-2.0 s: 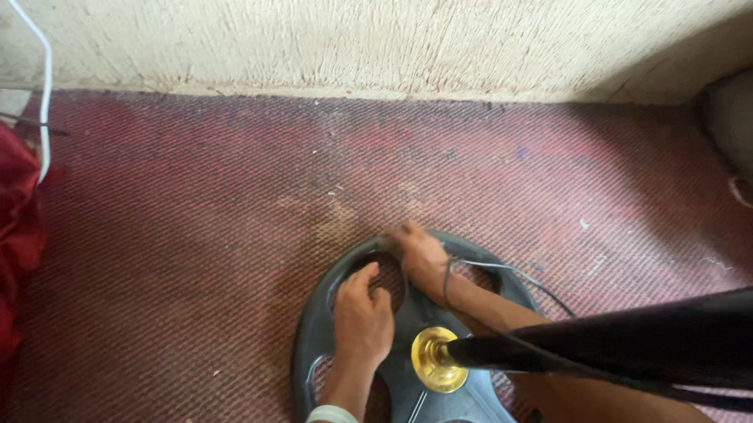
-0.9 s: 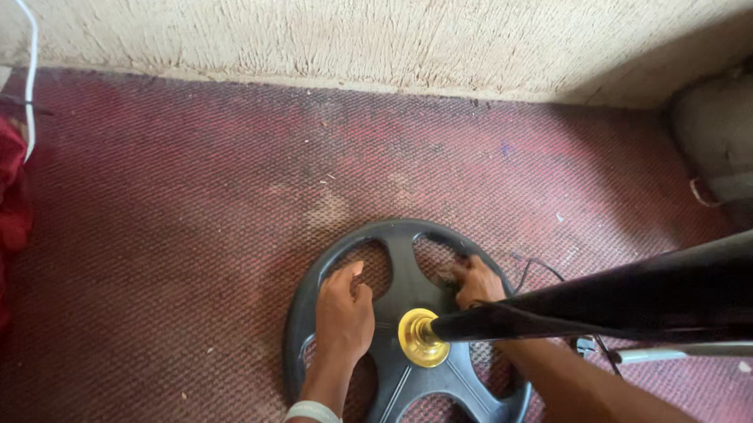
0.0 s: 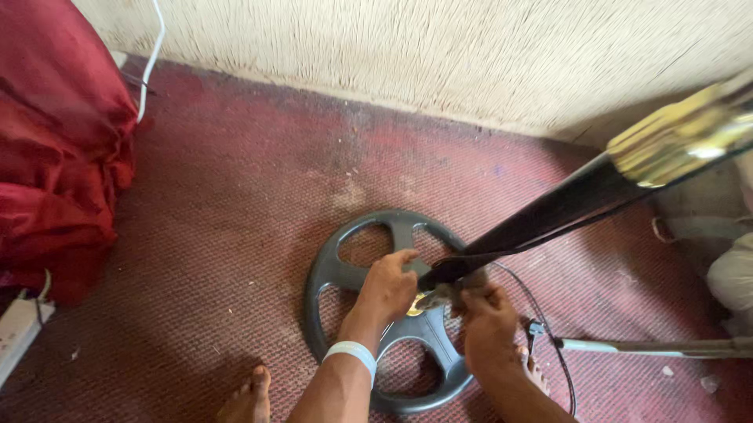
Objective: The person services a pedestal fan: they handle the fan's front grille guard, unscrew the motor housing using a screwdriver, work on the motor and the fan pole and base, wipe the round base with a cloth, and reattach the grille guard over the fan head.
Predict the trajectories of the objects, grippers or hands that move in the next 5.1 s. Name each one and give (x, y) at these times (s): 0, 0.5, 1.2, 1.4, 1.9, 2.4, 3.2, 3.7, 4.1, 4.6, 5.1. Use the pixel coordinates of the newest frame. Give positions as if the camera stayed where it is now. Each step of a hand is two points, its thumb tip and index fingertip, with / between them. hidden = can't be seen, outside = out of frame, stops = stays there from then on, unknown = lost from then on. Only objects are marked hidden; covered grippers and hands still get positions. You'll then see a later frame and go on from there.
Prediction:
grey wiping cloth: (468, 288) (525, 236) (585, 150) (736, 81) hidden outside outside hidden hidden outside outside
left hand: (411, 272)/(414, 251) (492, 219)/(506, 198) (540, 157)/(550, 129) (519, 117)/(525, 59) unknown
right hand: (466, 289)/(471, 287) (528, 228)/(514, 229) (567, 160)/(561, 144) (720, 102)/(710, 83) unknown

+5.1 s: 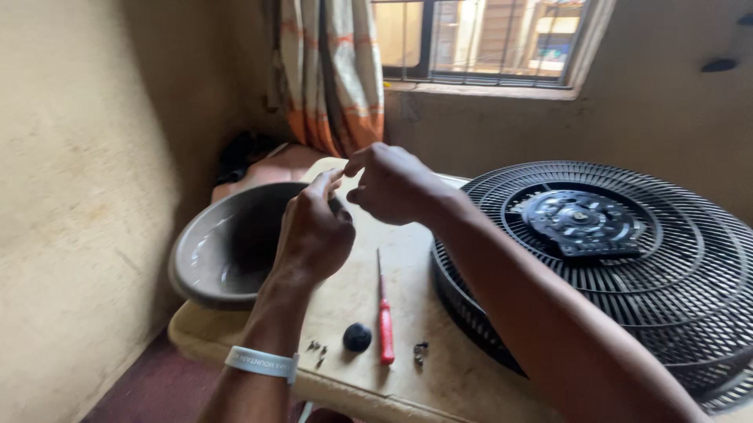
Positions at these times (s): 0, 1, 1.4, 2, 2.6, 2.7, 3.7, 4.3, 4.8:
black perforated motor cover plate: (580, 220) (586, 215) (594, 202) hidden hidden hidden outside outside outside
left hand: (338, 205)/(340, 165) (568, 271)/(504, 188) (560, 259)/(518, 165) (354, 205)/(321, 126) outside outside outside outside outside
right hand: (351, 198)/(348, 175) (574, 219)/(592, 230) (600, 193)/(605, 209) (454, 170)/(453, 131) (117, 323)/(68, 263) (44, 367)/(5, 299) outside outside outside

